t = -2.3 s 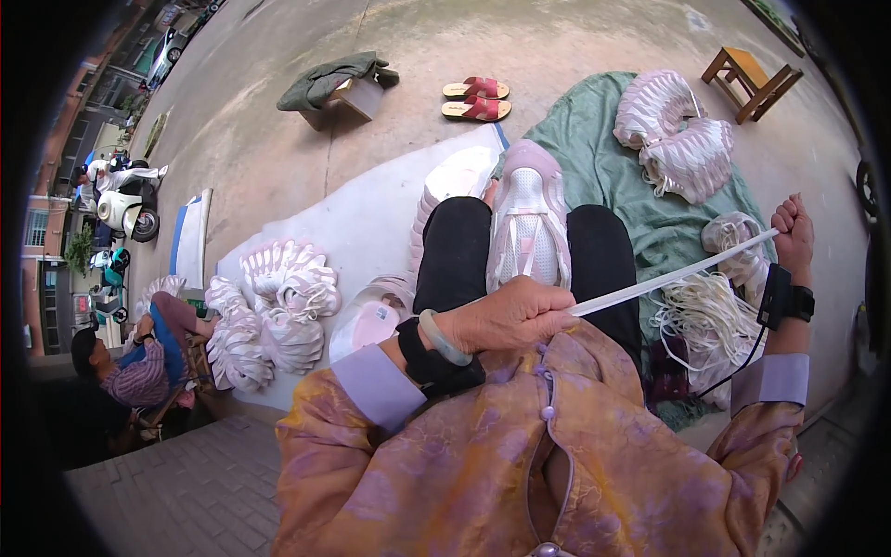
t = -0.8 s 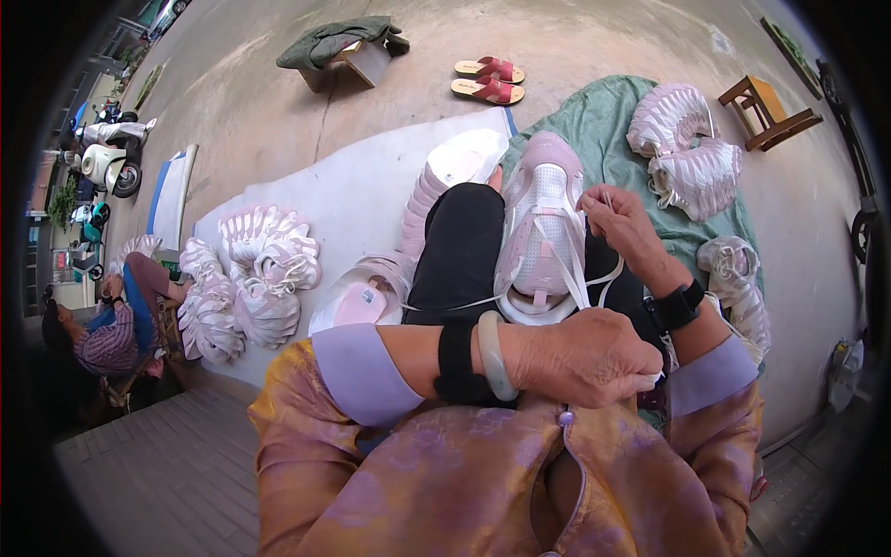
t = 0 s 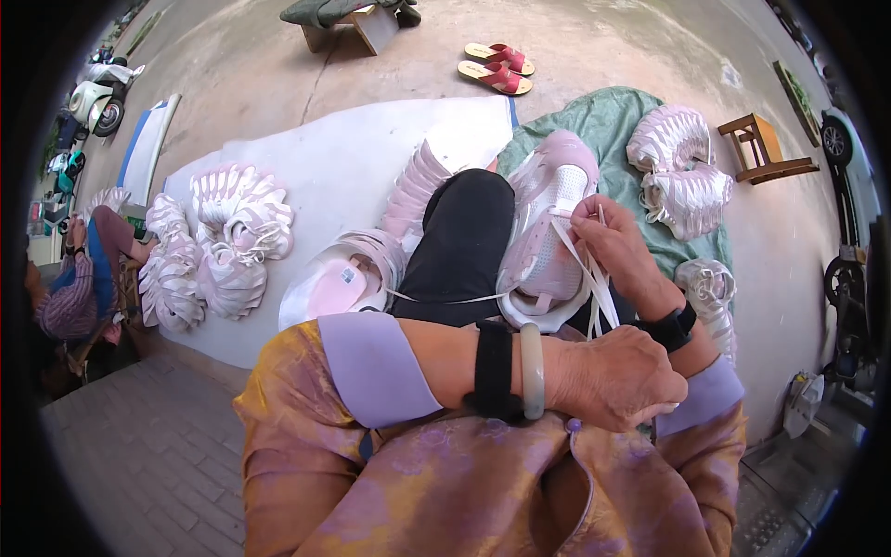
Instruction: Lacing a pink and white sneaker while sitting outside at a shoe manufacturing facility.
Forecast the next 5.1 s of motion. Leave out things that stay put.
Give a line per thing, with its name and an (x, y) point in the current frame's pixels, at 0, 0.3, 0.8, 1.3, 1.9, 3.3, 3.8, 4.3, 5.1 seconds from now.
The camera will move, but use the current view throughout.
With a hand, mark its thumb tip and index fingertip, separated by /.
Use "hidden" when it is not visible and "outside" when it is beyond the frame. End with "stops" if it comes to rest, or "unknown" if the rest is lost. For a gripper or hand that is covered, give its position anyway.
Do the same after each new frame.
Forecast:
white shoelace: (588, 267) (599, 269) (610, 262) (575, 236) (556, 227) (547, 212) (515, 209) (540, 222) (555, 221)
left hand: (661, 411)/(653, 398) (681, 406)/(672, 394) (655, 418)/(672, 405) (458, 228)/(461, 237) (494, 213)/(498, 190) (369, 197)/(371, 191) (195, 186)/(195, 189) (318, 194)/(321, 218) (503, 221)/(503, 220)
right hand: (577, 222)/(576, 226) (588, 261)/(579, 264) (572, 291)/(568, 288) (681, 303)/(677, 318) (605, 266)/(610, 248) (700, 276)/(701, 268) unknown

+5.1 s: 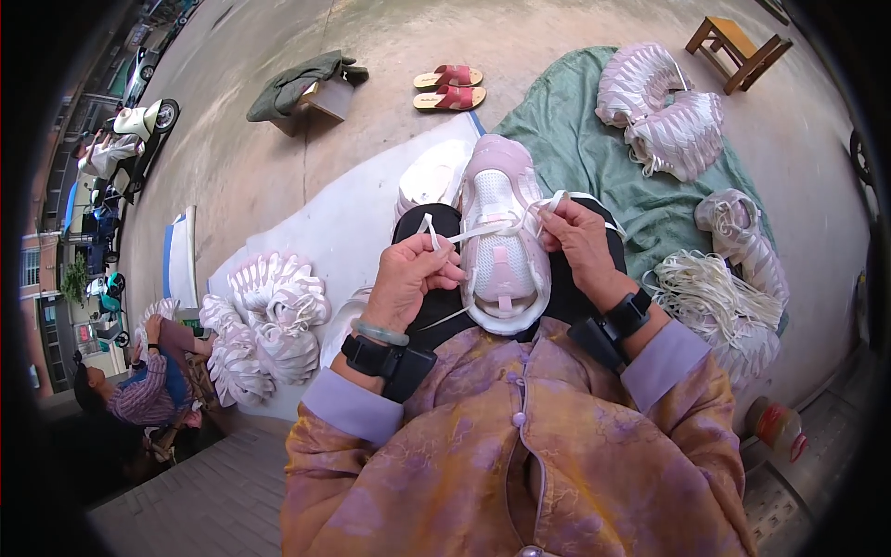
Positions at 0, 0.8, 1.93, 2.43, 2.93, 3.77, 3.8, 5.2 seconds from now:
white shoelace: (498, 226) (497, 226) (468, 226) (471, 221) (451, 213) (456, 225) (456, 227) (504, 234)
left hand: (444, 247)/(448, 244) (451, 240)/(456, 252) (456, 225)/(450, 229) (455, 222)/(452, 225) (474, 223)/(458, 222) (474, 253)/(475, 228) (473, 253)/(475, 228) (477, 226)/(474, 224)
right hand: (540, 214)/(537, 219) (536, 221)/(536, 220) (504, 254)/(494, 237) (504, 251)/(494, 223) (505, 250)/(496, 221) (493, 242)/(495, 242) (500, 246)/(502, 246) (541, 257)/(544, 244)

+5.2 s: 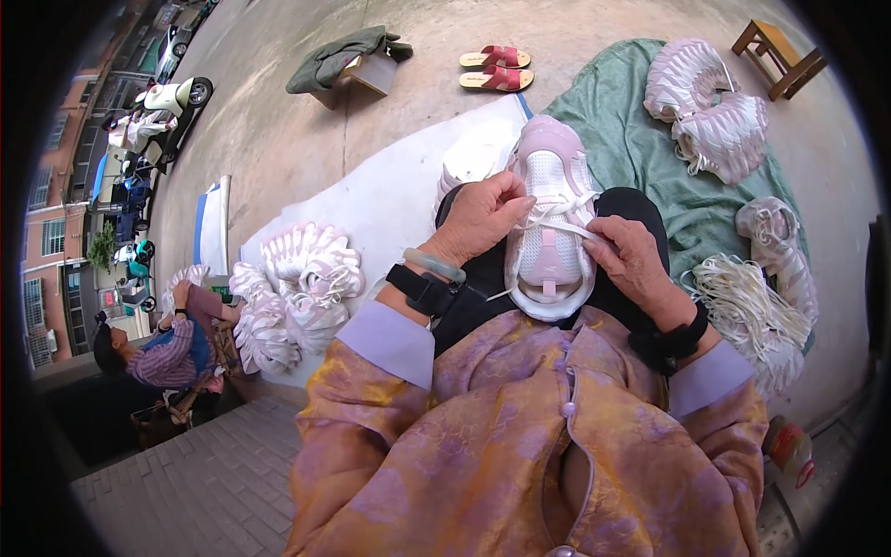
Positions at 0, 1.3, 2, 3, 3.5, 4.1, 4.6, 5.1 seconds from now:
white shoelace: (554, 219) (556, 221) (562, 206) (562, 205) (564, 212) (574, 221) (543, 221) (538, 220)
left hand: (527, 208)/(524, 206) (520, 216)/(519, 204) (534, 192)/(529, 194) (556, 219)/(555, 212) (562, 226)/(557, 218) (571, 228)/(566, 216) (431, 246)/(427, 242) (373, 261)/(366, 256)
right hand: (590, 245)/(593, 232) (665, 290)/(672, 274) (572, 228)/(588, 248) (566, 253)/(574, 203) (574, 240)/(578, 225) (588, 238)/(578, 218) (581, 245)/(579, 209) (585, 237)/(585, 222)

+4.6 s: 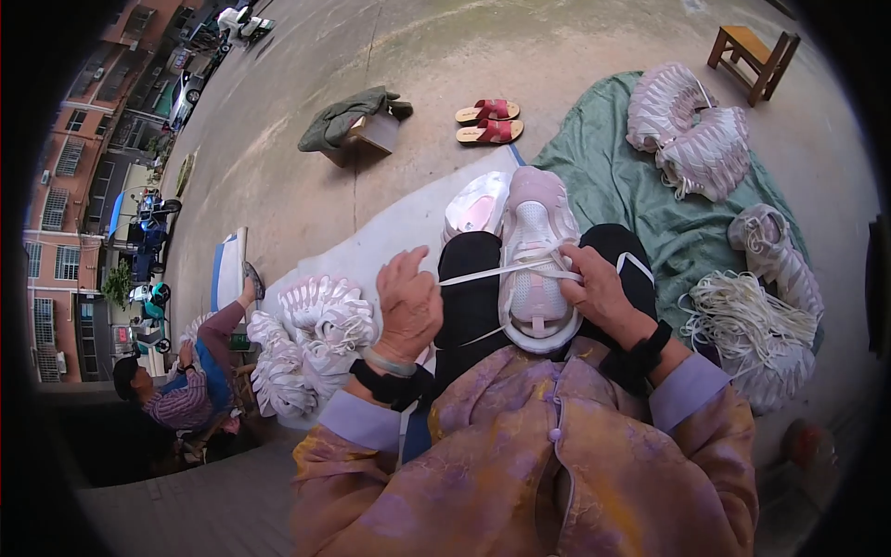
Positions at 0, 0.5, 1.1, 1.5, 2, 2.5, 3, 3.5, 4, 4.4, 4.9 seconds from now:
left hand: (432, 293)/(428, 290) (384, 309)/(377, 305) (522, 285)/(530, 262) (529, 286)/(535, 260) (531, 285)/(533, 259) (513, 269)/(506, 271) (416, 311)/(407, 317) (511, 266)/(511, 251) (523, 259)/(519, 256) (510, 272)/(503, 267) (476, 287)/(475, 290)
right hand: (565, 283)/(562, 251) (567, 275)/(568, 261) (566, 260)/(564, 257) (556, 259)/(564, 270) (554, 253)/(565, 265) (562, 252)/(569, 264) (556, 249)/(558, 257) (552, 267)/(551, 259) (546, 298)/(544, 263) (564, 287)/(568, 273) (590, 277)/(592, 274)

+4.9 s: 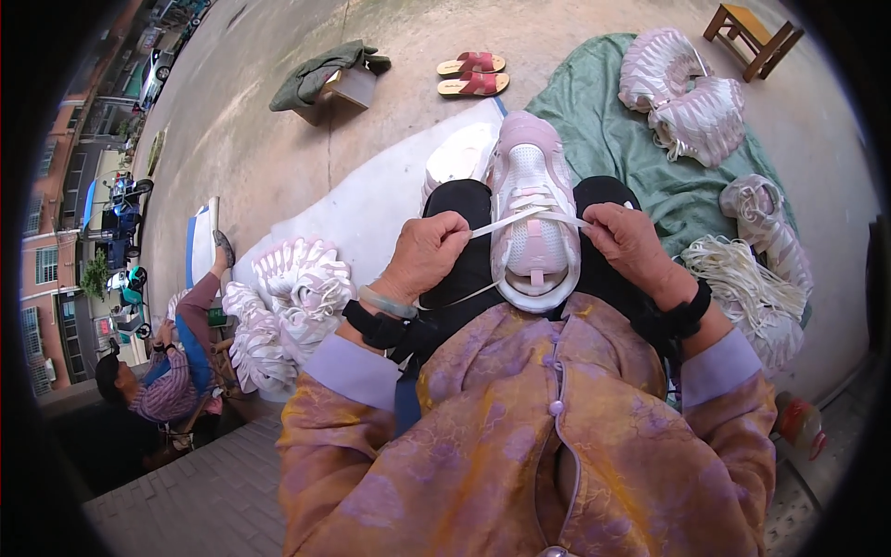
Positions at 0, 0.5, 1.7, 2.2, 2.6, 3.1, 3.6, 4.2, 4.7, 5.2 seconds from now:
white shoelace: (532, 212) (531, 209) (532, 211) (528, 213) (529, 213) (532, 209) (528, 209) (524, 208) (515, 203) (510, 209)
left hand: (466, 235)/(464, 240) (362, 260)/(362, 258) (302, 292)/(299, 294) (270, 305)/(273, 325) (486, 259)/(485, 286) (477, 195)/(489, 212) (476, 223)/(480, 230) (491, 203)/(490, 205) (501, 206)/(496, 204) (510, 250)/(495, 222)
right hand: (591, 227)/(593, 223) (722, 226)/(722, 225) (756, 285)/(755, 275) (739, 281)/(734, 292) (583, 245)/(586, 260) (569, 204)/(570, 214) (564, 213)/(568, 220) (541, 244)/(541, 237) (524, 230)/(524, 223) (521, 228)/(521, 219)

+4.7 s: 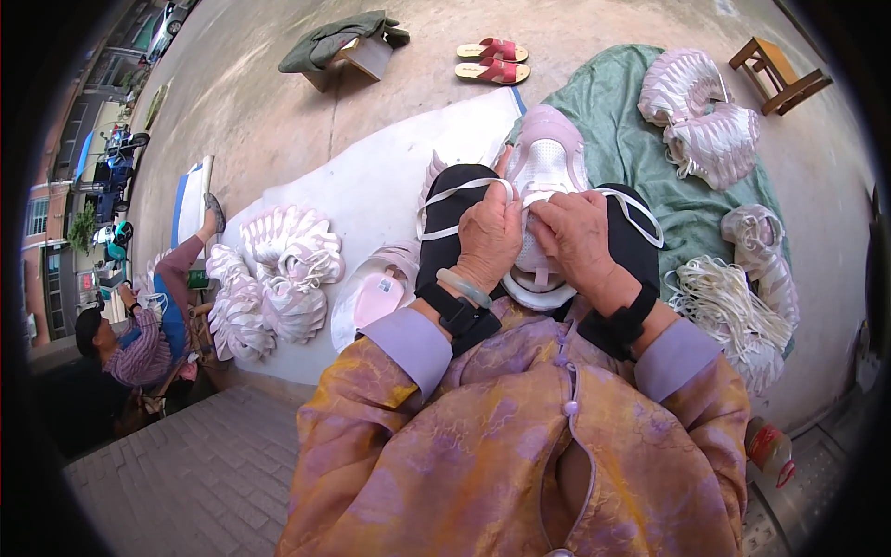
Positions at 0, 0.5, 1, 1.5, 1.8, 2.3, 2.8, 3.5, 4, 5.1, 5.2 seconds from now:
white shoelace: (532, 198) (526, 203) (547, 202) (535, 207) (564, 220) (568, 224) (544, 214) (545, 218) (544, 203) (574, 199) (574, 199)
left hand: (517, 198)/(511, 196) (521, 245)/(509, 214) (520, 255)/(526, 223) (507, 240)/(506, 204) (515, 248)/(506, 213) (526, 221)/(529, 209) (465, 183)/(469, 177) (505, 218)/(501, 206) (499, 227)/(495, 205) (555, 204)/(550, 199) (554, 203)/(549, 199)
right hand: (538, 226)/(538, 219) (533, 223)/(535, 214) (540, 232)/(542, 229) (561, 238)/(561, 239) (709, 310)/(712, 311) (640, 278)/(645, 262) (583, 257)/(587, 250) (658, 315)/(662, 296) (562, 249)/(575, 200) (569, 225)/(569, 207) (570, 226)/(570, 208)

